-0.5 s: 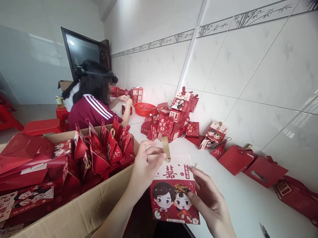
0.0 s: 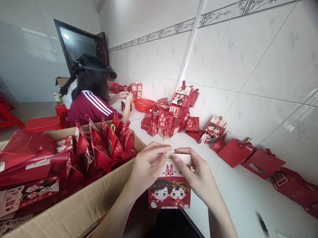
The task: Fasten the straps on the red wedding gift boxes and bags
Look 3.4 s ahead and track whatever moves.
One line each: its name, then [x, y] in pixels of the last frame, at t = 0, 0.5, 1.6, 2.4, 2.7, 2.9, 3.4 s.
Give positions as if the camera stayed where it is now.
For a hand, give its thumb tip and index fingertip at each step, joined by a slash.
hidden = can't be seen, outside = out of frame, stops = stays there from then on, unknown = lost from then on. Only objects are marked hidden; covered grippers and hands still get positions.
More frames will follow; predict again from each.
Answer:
red and white wedding gift bag with cartoon couple and gold strap: [170, 180] [170, 187] [176, 194] [178, 200] stops
left hand: [167, 153]/[174, 148] [162, 157]/[168, 141] [169, 160]/[179, 148] [170, 164]/[184, 151] [169, 164]/[182, 151] [169, 165]/[182, 150] [167, 166]/[182, 150]
right hand: [176, 158]/[176, 154] [168, 154]/[171, 151] [201, 151]/[205, 156] [180, 162]/[178, 154] [180, 162]/[180, 151] [179, 163]/[181, 149] [180, 163]/[183, 145]

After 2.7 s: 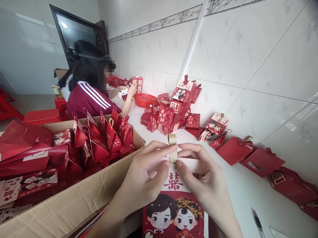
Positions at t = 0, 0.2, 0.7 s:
right hand: [178, 159]/[178, 148] [178, 159]/[180, 145] [178, 160]/[182, 141]

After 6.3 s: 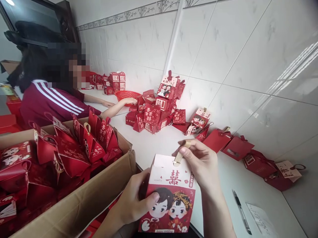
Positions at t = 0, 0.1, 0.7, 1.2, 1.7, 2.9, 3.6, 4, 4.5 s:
red and white wedding gift bag with cartoon couple and gold strap: [170, 193] [168, 191] [181, 175] [168, 196] [162, 162] [174, 182] [171, 185] [172, 186] [173, 192]
left hand: [162, 195]/[166, 181] [163, 192]/[162, 183] [164, 174]/[164, 160] [174, 168]/[170, 150] [162, 139]/[159, 141] [165, 144]/[181, 135] [164, 146]/[179, 138] [165, 146]/[180, 138] [172, 156]/[189, 144]
right hand: [180, 147]/[181, 146] [188, 149]/[190, 136] [187, 143]/[179, 147] [170, 175]/[180, 166] [160, 128]/[179, 127] [177, 142]/[177, 146] [175, 148]/[182, 149] [172, 148]/[179, 149] [180, 150]/[184, 153]

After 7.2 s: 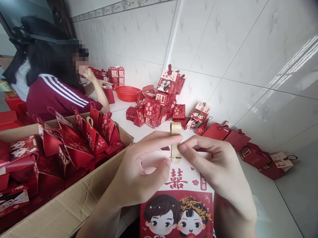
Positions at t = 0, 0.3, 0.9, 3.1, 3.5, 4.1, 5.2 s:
red and white wedding gift bag with cartoon couple and gold strap: [177, 197] [177, 198] [176, 199] [177, 200] [177, 200] [175, 197] [100, 156]
left hand: [171, 157]/[184, 138] [172, 159]/[185, 138] [163, 159]/[184, 140] unknown
right hand: [176, 150]/[180, 162] [176, 153]/[180, 162] [177, 149]/[180, 161] [175, 153]/[182, 166] [176, 152]/[183, 166] [177, 149]/[182, 164] [126, 168]/[123, 160]

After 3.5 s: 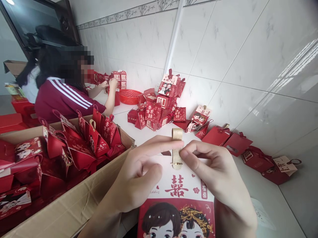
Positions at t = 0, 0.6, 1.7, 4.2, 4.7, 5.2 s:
red and white wedding gift bag with cartoon couple and gold strap: [177, 200] [175, 197] [102, 158] hidden hidden hidden
black and clear pen: hidden hidden hidden [237, 201] [237, 201] [234, 191]
left hand: [166, 161]/[184, 144] [164, 161]/[183, 144] [79, 149]/[89, 146] unknown
right hand: [176, 153]/[184, 168] [177, 150]/[182, 166] [127, 170]/[124, 163] [244, 197]/[241, 197] [244, 200]/[242, 197] [238, 194]/[234, 189]

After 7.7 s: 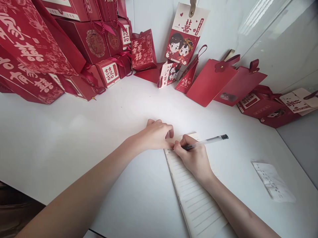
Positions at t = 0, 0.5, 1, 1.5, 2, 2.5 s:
black and clear pen: [203, 142] [203, 141] [211, 138] [235, 154] [232, 171] [227, 174]
lined paper notepad: [195, 190] [195, 191] [195, 191] [193, 177] [183, 171] [183, 162]
left hand: [175, 144]/[170, 141] [175, 144]/[170, 141] [177, 147]/[170, 141] [171, 141]/[171, 139] [170, 139]/[174, 137] [176, 124]/[174, 137]
right hand: [177, 144]/[186, 153] [178, 143]/[186, 152] [184, 135]/[192, 147] [221, 135]/[217, 134] [238, 160]/[220, 150] [221, 117]/[218, 110]

